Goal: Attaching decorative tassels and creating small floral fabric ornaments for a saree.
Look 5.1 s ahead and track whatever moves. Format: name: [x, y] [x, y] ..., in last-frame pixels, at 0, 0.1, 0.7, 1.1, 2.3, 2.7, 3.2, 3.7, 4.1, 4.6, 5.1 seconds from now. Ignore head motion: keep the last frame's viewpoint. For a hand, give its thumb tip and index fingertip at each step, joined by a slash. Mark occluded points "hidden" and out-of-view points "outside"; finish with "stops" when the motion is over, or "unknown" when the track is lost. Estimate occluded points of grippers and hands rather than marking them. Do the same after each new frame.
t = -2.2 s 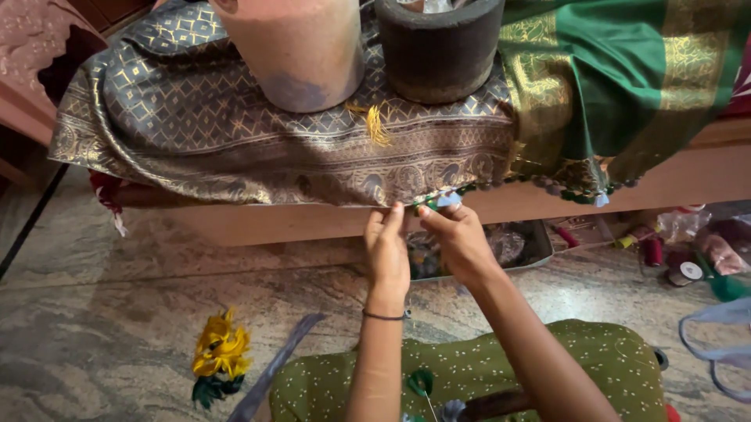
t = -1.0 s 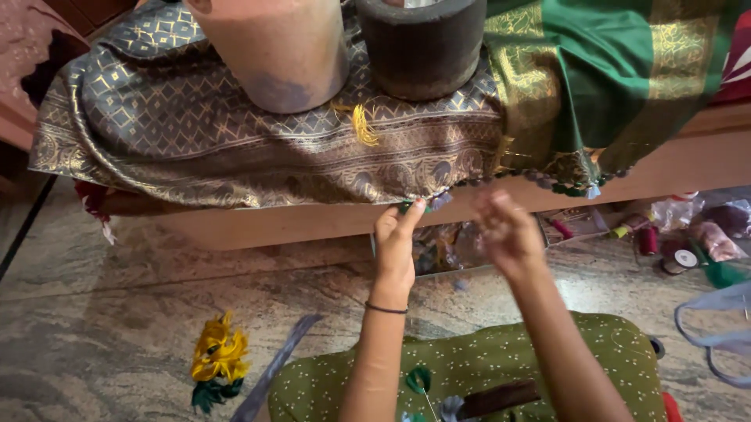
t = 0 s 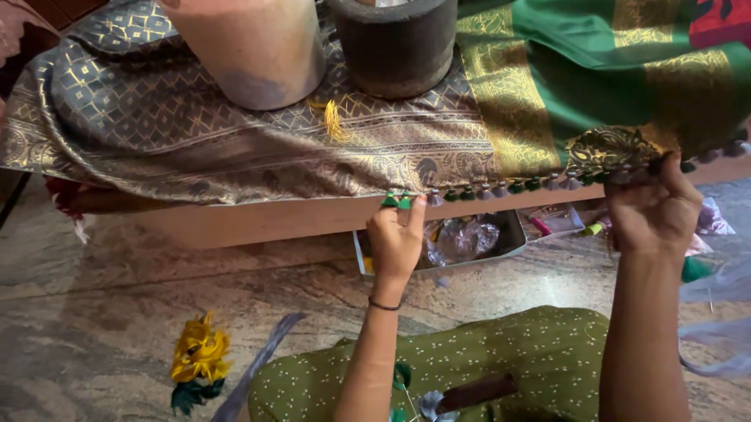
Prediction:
green and grey saree with gold border: [399, 131] [401, 133] [401, 133] [408, 133] [408, 132] [406, 136] [393, 163] [380, 189] [370, 209] [370, 209] hidden
left hand: [421, 200]/[415, 222] [423, 199]/[424, 212] [424, 203]/[435, 206] [389, 201]/[434, 198] [415, 199]/[471, 194] [394, 239]/[431, 209] [323, 413]/[328, 388] outside outside outside outside
right hand: [679, 153]/[666, 142] [679, 153]/[666, 148] [666, 158]/[658, 154] [670, 157]/[664, 152] [661, 160]/[653, 154] [649, 190]/[649, 188] [483, 402]/[478, 396] outside outside outside [425, 420]/[410, 402]

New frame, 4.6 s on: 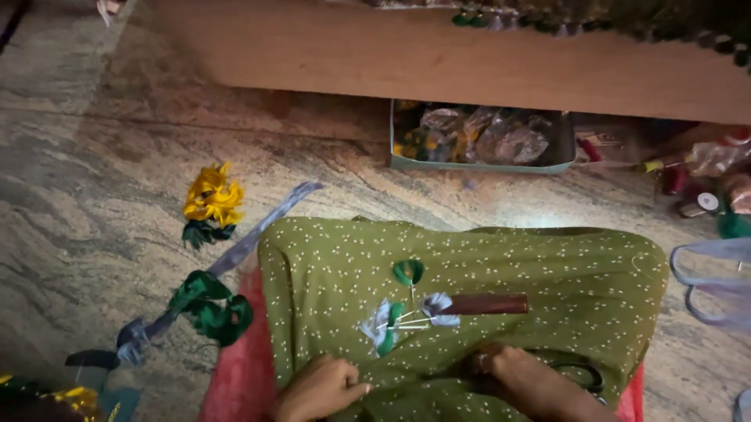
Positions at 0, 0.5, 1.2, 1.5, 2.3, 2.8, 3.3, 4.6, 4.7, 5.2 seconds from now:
needle with pale blue tassel thread: [375, 325] [375, 325] [375, 325] [386, 312] [381, 281] [344, 285] [420, 321] [430, 272] [431, 269] [429, 254]
needle with pale blue tassel thread: [440, 309] [440, 309] [440, 309] [437, 299] [452, 321] [463, 337] stops
left hand: [367, 389]/[347, 389] [370, 343]/[362, 347] [376, 280]/[374, 277] [393, 291]/[391, 289] [376, 261]/[375, 257] [334, 251]/[342, 246] [403, 269]/[413, 270] [409, 257]/[411, 261] [405, 253]/[408, 256] [404, 237]/[407, 240]
right hand: [482, 380]/[467, 368] [436, 330]/[423, 311] [468, 278]/[462, 273] [457, 303]/[442, 285] [446, 329]/[430, 317] [390, 301]/[383, 287] [417, 247]/[409, 245] [436, 226]/[432, 225] [441, 223]/[439, 222] [458, 216]/[454, 214]

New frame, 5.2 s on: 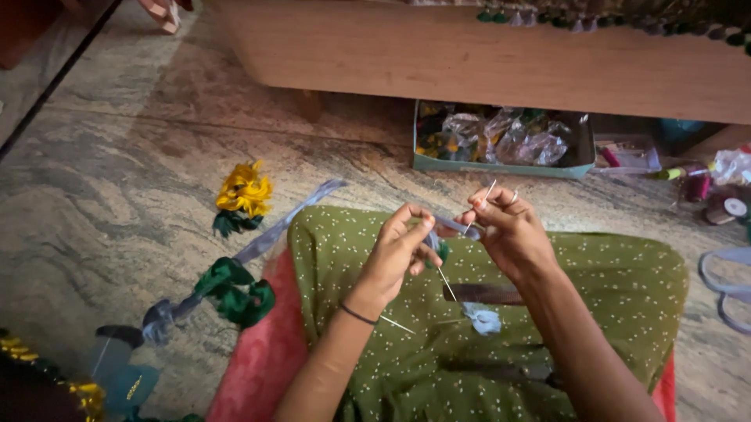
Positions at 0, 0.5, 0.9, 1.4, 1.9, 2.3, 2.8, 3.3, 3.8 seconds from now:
green and grey saree with gold border: [575, 9] [575, 9] outside outside outside outside outside outside outside
needle with pale blue tassel thread: [453, 227] [478, 168] [446, 93] [443, 79] [437, 78] [436, 69] [425, 78] [448, 83] [435, 78]
left hand: [429, 219]/[432, 222] [444, 71]/[440, 68] [436, 25]/[431, 40] [430, 28]/[434, 42] [430, 23]/[435, 39] [430, 25]/[437, 35] stops
right hand: [481, 201]/[477, 199] [480, 128]/[473, 112] [452, 63]/[450, 60] [450, 53]/[450, 51] [445, 48]/[444, 45] [442, 41]/[440, 37] [444, 39]/[450, 32] [450, 61]/[451, 56] [445, 50]/[447, 46]

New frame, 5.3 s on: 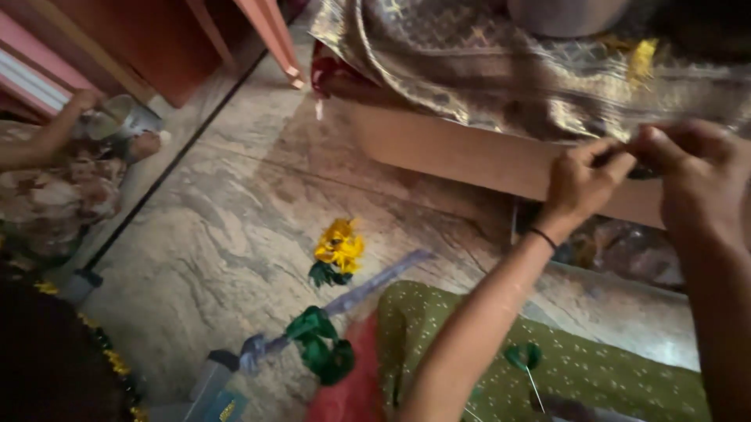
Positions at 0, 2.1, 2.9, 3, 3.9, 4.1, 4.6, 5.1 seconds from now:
green and grey saree with gold border: [622, 82] hidden [672, 135] [672, 135] [672, 135] [669, 143] [684, 148] [684, 150]
needle with pale blue tassel thread: hidden hidden [641, 212] [641, 212] [641, 212] [641, 212] [639, 249] hidden
needle with pale blue tassel thread: hidden hidden [607, 308] [606, 305] [605, 289] [597, 301] hidden hidden
left hand: [627, 157]/[628, 156] [590, 205]/[585, 209] [606, 300]/[604, 295] [601, 302]/[599, 298] [556, 215]/[547, 208] [568, 190]/[564, 194] [594, 226]/[584, 228] [592, 236]/[585, 230]
right hand: [646, 133]/[643, 130] outside [636, 274]/[637, 271] [636, 275]/[634, 273] [626, 272]/[623, 270] [606, 270]/[602, 259] [599, 239]/[598, 233] [607, 235]/[602, 230]

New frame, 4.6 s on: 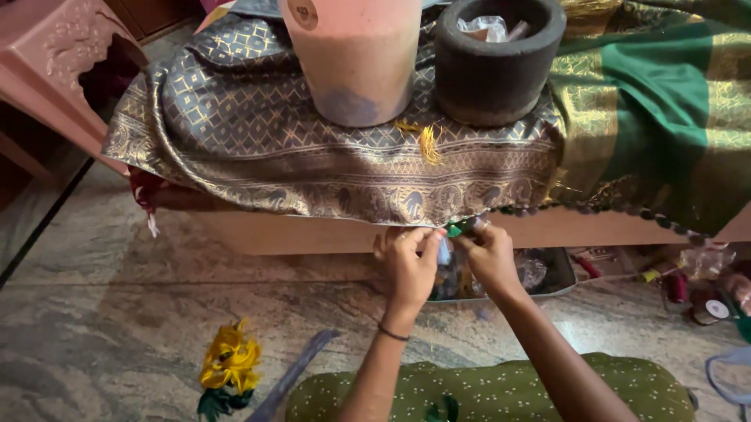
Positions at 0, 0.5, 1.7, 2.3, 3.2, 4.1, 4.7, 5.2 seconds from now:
green and grey saree with gold border: [472, 158] [470, 161] [481, 147] [478, 158] [482, 157] [486, 152] [474, 157] [476, 157]
needle with pale blue tassel thread: [444, 249] hidden hidden hidden [465, 251] [458, 226] [453, 242] hidden
needle with pale blue tassel thread: hidden hidden [465, 210] [459, 243] [453, 242] [447, 231] [447, 243] hidden
left hand: [442, 232]/[439, 235] [444, 240]/[440, 236] [455, 228]/[460, 224] [451, 236]/[451, 231] [446, 239]/[458, 235] [433, 231]/[443, 231] stops
right hand: [458, 238]/[456, 233] [460, 234]/[455, 231] [475, 181]/[474, 186] [481, 244]/[480, 238] [472, 211]/[453, 222] [447, 245]/[435, 247] [481, 228]/[474, 217] [534, 208]/[531, 210]

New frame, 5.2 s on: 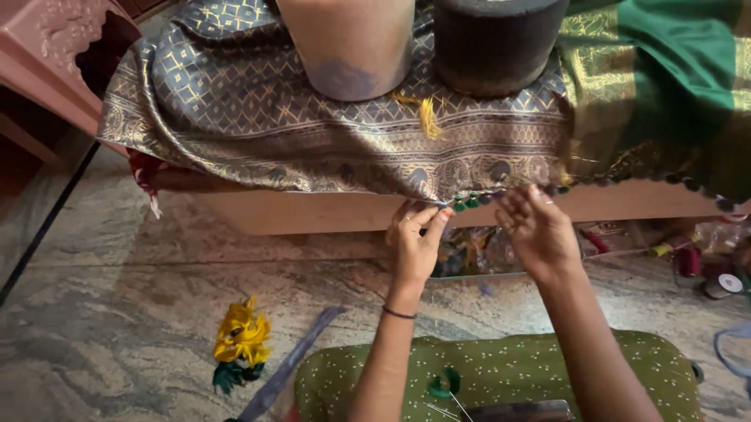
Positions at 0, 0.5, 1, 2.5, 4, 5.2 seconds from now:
brown comb: [516, 413] [516, 413] [516, 413] [478, 219] [505, 242] hidden
left hand: [448, 214]/[447, 211] [449, 222]/[440, 213] [454, 203]/[461, 213] [437, 197]/[443, 200] [436, 191]/[444, 204] [434, 224]/[428, 196]
right hand: [537, 187]/[534, 189] [450, 208]/[446, 227] [458, 225]/[449, 226] [509, 220]/[484, 202] [489, 230]/[475, 231] [443, 208]/[434, 217]

